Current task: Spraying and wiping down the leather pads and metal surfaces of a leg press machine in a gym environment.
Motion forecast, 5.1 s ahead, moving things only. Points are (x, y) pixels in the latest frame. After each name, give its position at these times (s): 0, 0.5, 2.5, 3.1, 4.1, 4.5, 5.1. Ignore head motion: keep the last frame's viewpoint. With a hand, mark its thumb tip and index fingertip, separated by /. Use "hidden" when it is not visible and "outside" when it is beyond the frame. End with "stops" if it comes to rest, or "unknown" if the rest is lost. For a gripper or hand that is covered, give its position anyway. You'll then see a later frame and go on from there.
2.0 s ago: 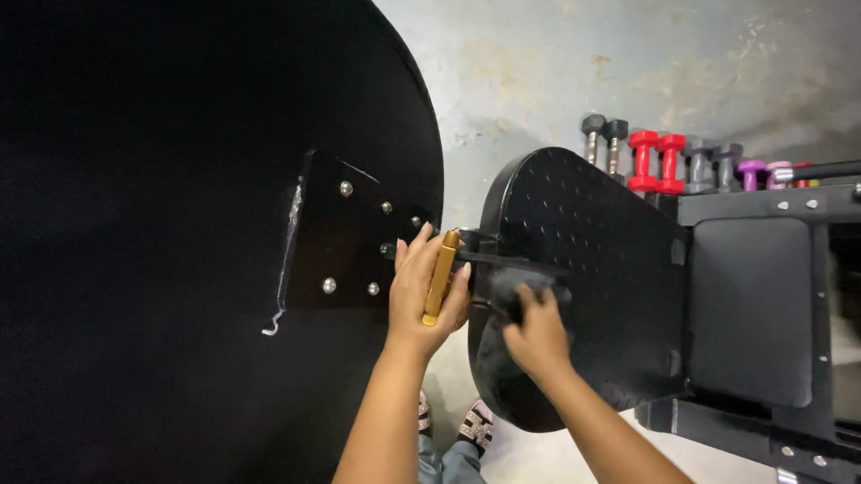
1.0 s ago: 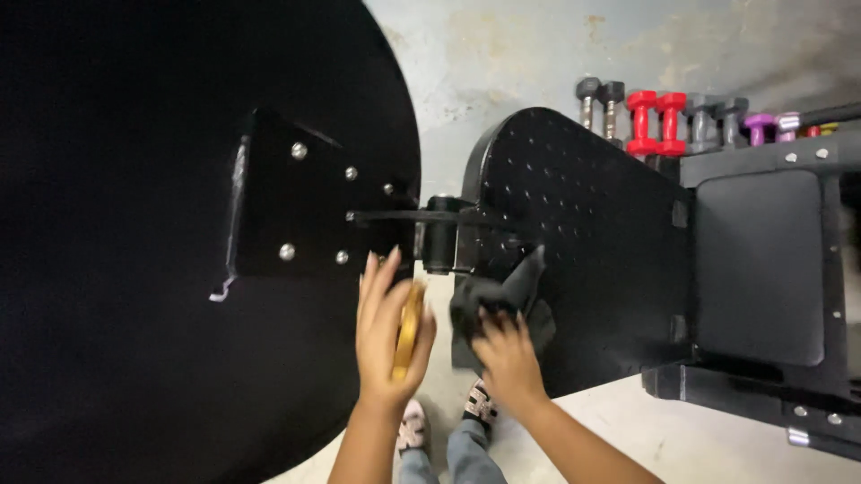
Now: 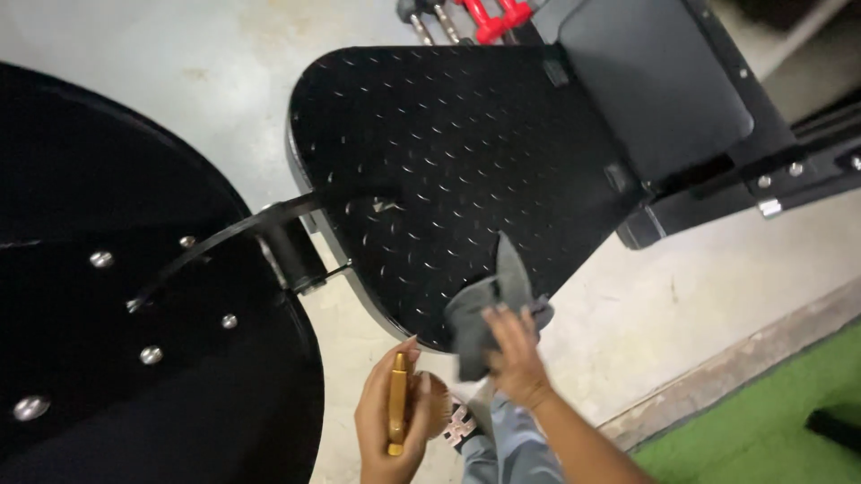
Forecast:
gold spray bottle: (410, 403) (490, 388) (402, 304) (402, 303) (423, 205) (433, 196) (413, 178)
dark gray cleaning cloth: (495, 307) (529, 339) (585, 223) (543, 171) (576, 205) (452, 277) (571, 182)
left hand: (419, 384)/(408, 347) (496, 366)/(486, 327) (341, 265)/(390, 267) (335, 278)/(377, 270) (422, 203)/(416, 170) (437, 190)/(426, 147) (410, 168)/(391, 145)
right hand: (487, 357)/(491, 356) (518, 347)/(532, 338) (579, 211)/(593, 189) (529, 181)/(538, 160) (554, 214)/(571, 197) (440, 322)/(444, 292) (549, 187)/(564, 169)

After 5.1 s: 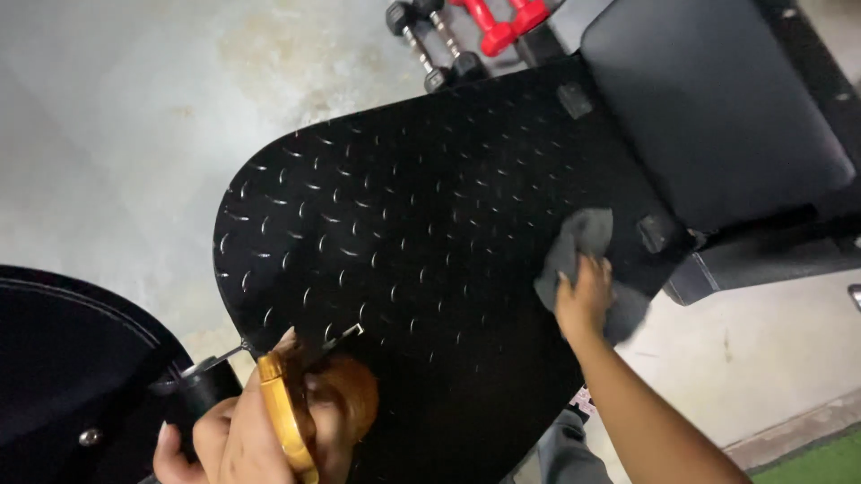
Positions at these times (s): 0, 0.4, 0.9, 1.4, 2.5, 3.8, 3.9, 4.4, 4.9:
gold spray bottle: (312, 406) (309, 414) (293, 409) (325, 427) (538, 210) (540, 141) (549, 138) (561, 135) (561, 146)
dark gray cleaning cloth: (587, 273) (313, 266) (560, 269) (423, 346) (536, 258) (559, 141) (566, 160) (606, 232) (644, 52)
left hand: (309, 390)/(284, 354) (308, 392)/(280, 356) (275, 382)/(263, 343) (328, 402)/(297, 357) (554, 224)/(528, 164) (541, 136)/(543, 101) (548, 134)/(551, 97) (562, 137)/(567, 98) (571, 147)/(569, 109)
right hand: (558, 278)/(578, 255) (335, 314)/(293, 285) (530, 276)/(548, 254) (427, 415)/(413, 365) (536, 271)/(542, 244) (565, 140)/(566, 136) (571, 162)/(575, 154) (597, 242)/(603, 215) (622, 84)/(617, 48)

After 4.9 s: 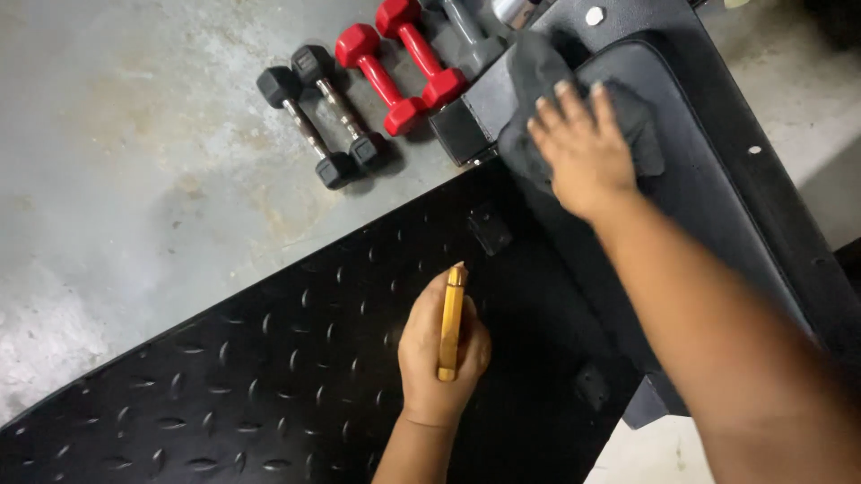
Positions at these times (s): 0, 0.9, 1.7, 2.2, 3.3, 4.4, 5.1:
gold spray bottle: (452, 327) (475, 312) (512, 318) (504, 308) (514, 350) (474, 351) (446, 330)
dark gray cleaning cloth: (572, 118) (588, 195) (708, 351) (630, 136) (687, 339) (621, 235) (523, 228)
left hand: (470, 319)/(456, 268) (484, 310)/(480, 260) (519, 321)/(517, 266) (519, 301)/(510, 258) (519, 367)/(524, 310) (489, 348)/(487, 307) (455, 330)/(456, 284)
right hand: (550, 164)/(535, 114) (598, 225)/(572, 194) (744, 388)/(697, 349) (605, 162)/(617, 59) (693, 333)/(730, 333) (628, 243)/(641, 218) (484, 247)/(463, 220)

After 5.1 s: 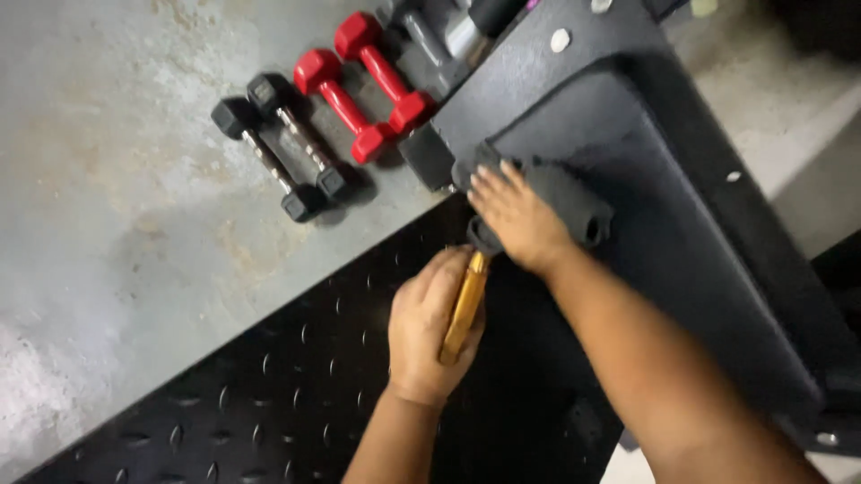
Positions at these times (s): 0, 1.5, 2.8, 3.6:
gold spray bottle: (464, 309) (473, 318) (513, 365) (493, 366)
dark gray cleaning cloth: (541, 202) (561, 170) (506, 318) (529, 426)
left hand: (474, 309)/(472, 256) (491, 304)/(477, 268) (534, 349)/(520, 315) (516, 349)/(499, 317)
right hand: (499, 226)/(475, 199) (531, 225)/(517, 167) (485, 375)/(489, 322) (515, 447)/(534, 401)

